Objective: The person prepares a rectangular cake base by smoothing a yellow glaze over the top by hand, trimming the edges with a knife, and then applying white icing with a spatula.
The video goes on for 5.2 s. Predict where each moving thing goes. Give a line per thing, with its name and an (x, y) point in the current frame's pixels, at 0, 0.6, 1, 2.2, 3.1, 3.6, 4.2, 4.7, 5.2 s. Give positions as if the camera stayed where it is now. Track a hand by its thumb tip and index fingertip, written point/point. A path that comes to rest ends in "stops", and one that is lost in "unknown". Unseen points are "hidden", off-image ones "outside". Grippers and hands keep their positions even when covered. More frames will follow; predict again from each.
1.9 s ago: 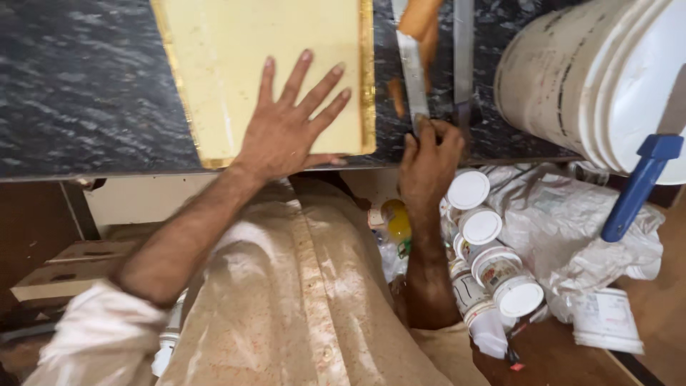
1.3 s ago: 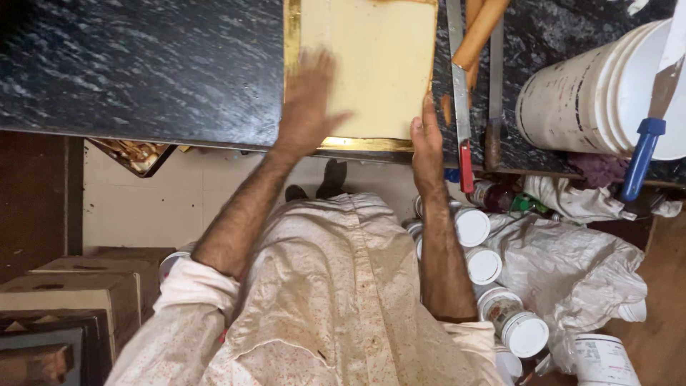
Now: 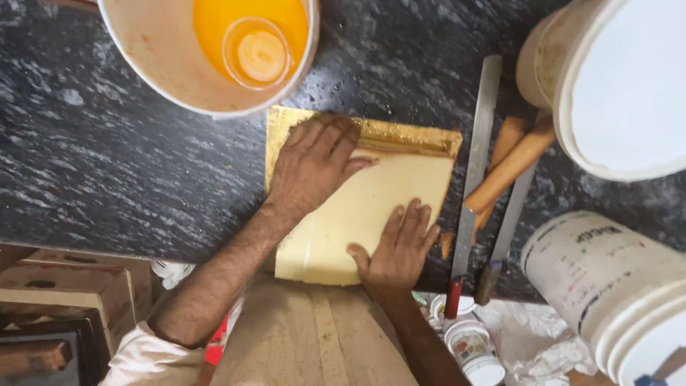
rectangular sponge cake layer: (362, 214) (371, 224) (371, 242) (396, 220) stops
white syrup bucket with handle: (212, 38) (212, 38) (212, 38) (212, 38) (226, 228) (272, 226) (237, 156) (185, 134) (185, 134)
small clear plastic cup: (257, 53) (257, 53) (257, 53) (257, 53) hidden hidden (360, 294) (365, 345) (368, 351)
left hand: (367, 165)/(357, 126) (356, 251)/(364, 222) (347, 289)/(348, 254) (306, 143)/(254, 89) (267, 258)/(175, 187) (290, 262)/(220, 211) (246, 223)/(182, 160) (348, 257)/(295, 204) (356, 257)/(304, 192)
right hand: (349, 246)/(401, 207) (345, 257)/(382, 212) (347, 274)/(375, 237) (311, 224)/(339, 175) (270, 164)/(263, 145) (320, 153)/(328, 141) (397, 303)/(406, 266) (401, 353)/(411, 319) (406, 361)/(417, 325)

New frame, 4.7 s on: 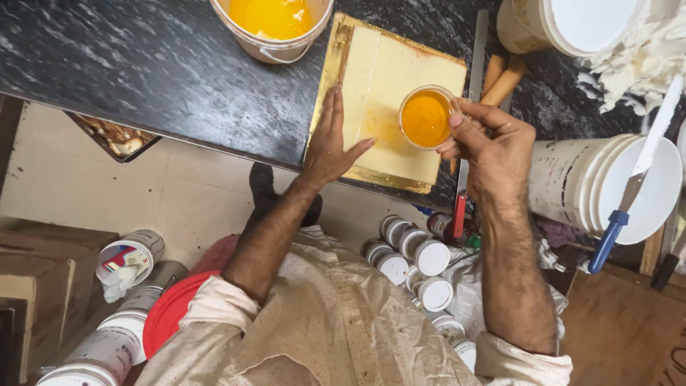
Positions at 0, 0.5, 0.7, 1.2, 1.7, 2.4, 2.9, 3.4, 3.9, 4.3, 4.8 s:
small clear plastic cup: (428, 118) (438, 104) (445, 90) (465, 26) (496, 17) (558, 63) (515, 42) (534, 72) (503, 66) (514, 73) (495, 91)
left hand: (371, 145)/(337, 91) (380, 140)/(348, 76) (384, 133)/(351, 67) (393, 98)/(362, 34) (412, 102)/(377, 27) (460, 179)/(472, 101) (426, 112)/(390, 35) (449, 172)/(449, 88) (412, 132)/(383, 53) (430, 147)/(413, 62) (409, 165)/(396, 84)
right hand: (453, 118)/(453, 104) (463, 100)/(464, 86) (472, 84)/(472, 74) (498, 16)/(498, 8) (532, 10)/(532, 3) (590, 66)/(594, 56) (555, 39)/(552, 33) (565, 75)/(569, 65) (536, 69)/(539, 59) (542, 79)/(550, 69) (523, 96)/(531, 86)

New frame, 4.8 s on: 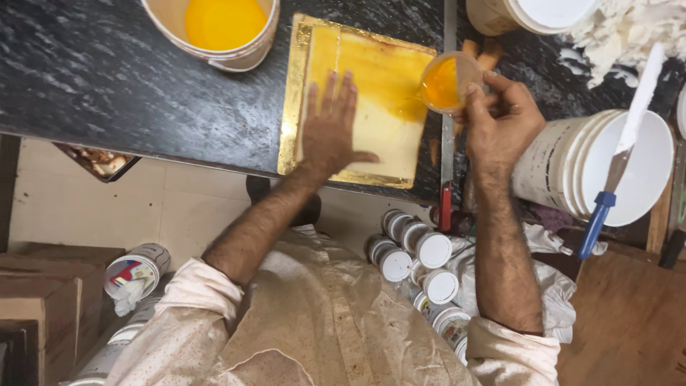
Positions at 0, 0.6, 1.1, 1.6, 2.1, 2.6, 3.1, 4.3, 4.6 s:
white syrup bucket with handle: (212, 19) (212, 19) (212, 19) (212, 19) (212, 19) (212, 19) (212, 19) (306, 5) (328, 13)
small clear plastic cup: (450, 83) (454, 89) (422, 103) (424, 102) (434, 127) (368, 122) (415, 147) (348, 113) (360, 110)
left hand: (376, 165)/(353, 85) (392, 176)/(370, 92) (349, 149)/(307, 82) (374, 170)/(334, 92) (371, 195)/(346, 123) (345, 174)/(295, 102) (383, 203)/(366, 137) (289, 96)/(248, 14) (303, 97)/(274, 26)
right hand: (474, 86)/(481, 75) (479, 95)/(486, 85) (448, 106)/(454, 98) (445, 109)/(454, 100) (453, 129)/(460, 127) (384, 131)/(392, 131) (424, 164)/(427, 167) (368, 115)/(371, 106) (383, 111)/(383, 102)

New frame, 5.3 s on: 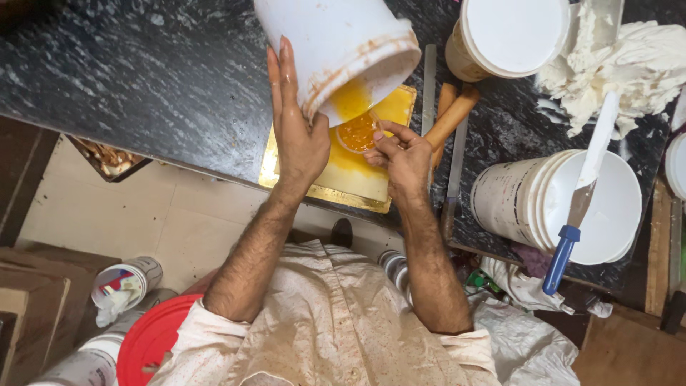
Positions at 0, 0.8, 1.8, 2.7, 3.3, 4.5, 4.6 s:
small clear plastic cup: (358, 130) (344, 132) (282, 114) (352, 135) (286, 112) (336, 125) (339, 122)
left hand: (309, 116)/(285, 48) (258, 133)/(198, 121) (292, 180)/(249, 121) (350, 174)/(280, 164) (304, 145)/(231, 152) (354, 161)/(277, 161) (342, 157)/(269, 152)
right hand: (378, 134)/(379, 126) (362, 132)/(364, 120) (297, 112)/(302, 98) (367, 137)/(373, 124) (297, 111)/(307, 98) (350, 126)/(357, 113) (353, 123)/(358, 111)

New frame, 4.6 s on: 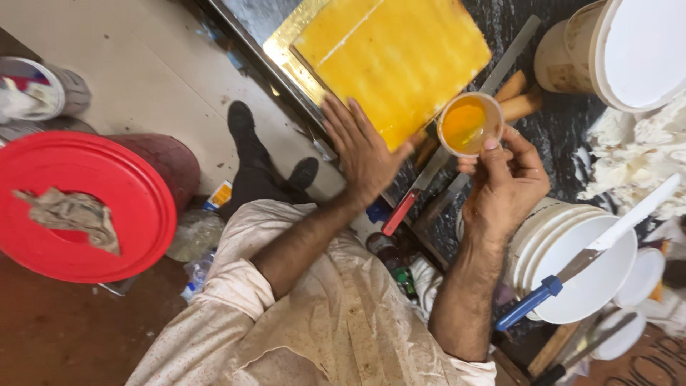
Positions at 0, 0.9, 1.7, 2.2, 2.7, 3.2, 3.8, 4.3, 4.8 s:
small clear plastic cup: (469, 124) (514, 170) (611, 91) (553, 169) (613, 152) (587, 170) (568, 174) (505, 203) (461, 151)
left hand: (420, 144)/(352, 100) (393, 163)/(404, 75) (466, 111)/(469, 12) (425, 197)/(437, 115) (467, 165)/(496, 78) (465, 186)/(480, 108) (415, 221)/(462, 165) outside (415, 39)/outside
right hand: (490, 138)/(498, 126) (530, 191)/(546, 182) (623, 113)/(640, 110) (570, 188)/(580, 184) (629, 174)/(638, 175) (597, 189)/(610, 189) (573, 191)/(588, 192) (514, 219)/(523, 220) (476, 168)/(484, 161)

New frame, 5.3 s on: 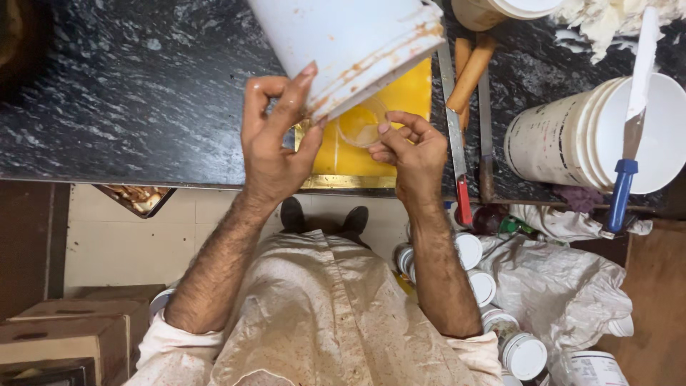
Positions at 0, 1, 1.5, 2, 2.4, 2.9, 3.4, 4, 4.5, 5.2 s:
white syrup bucket with handle: (348, 43) (464, 90) (497, 113) (483, 111) (459, 88) (449, 52) (481, 31) (558, 75) (537, 94) (477, 67)
left hand: (314, 118)/(309, 69) (387, 145)/(423, 136) (413, 170)/(450, 173) (395, 166)/(429, 173) (362, 146)/(389, 155) (340, 115)/(371, 111) (374, 93)/(405, 80) (452, 113)/(499, 110) (442, 124)/(488, 136) (375, 121)/(401, 116)
right hand: (383, 127)/(386, 118) (475, 137)/(488, 122) (486, 165)/(500, 153) (451, 171)/(466, 158) (434, 157)/(444, 142) (409, 79)/(426, 61) (427, 54)/(444, 38) (477, 80)/(499, 71) (461, 155)/(472, 153) (379, 90)/(390, 80)

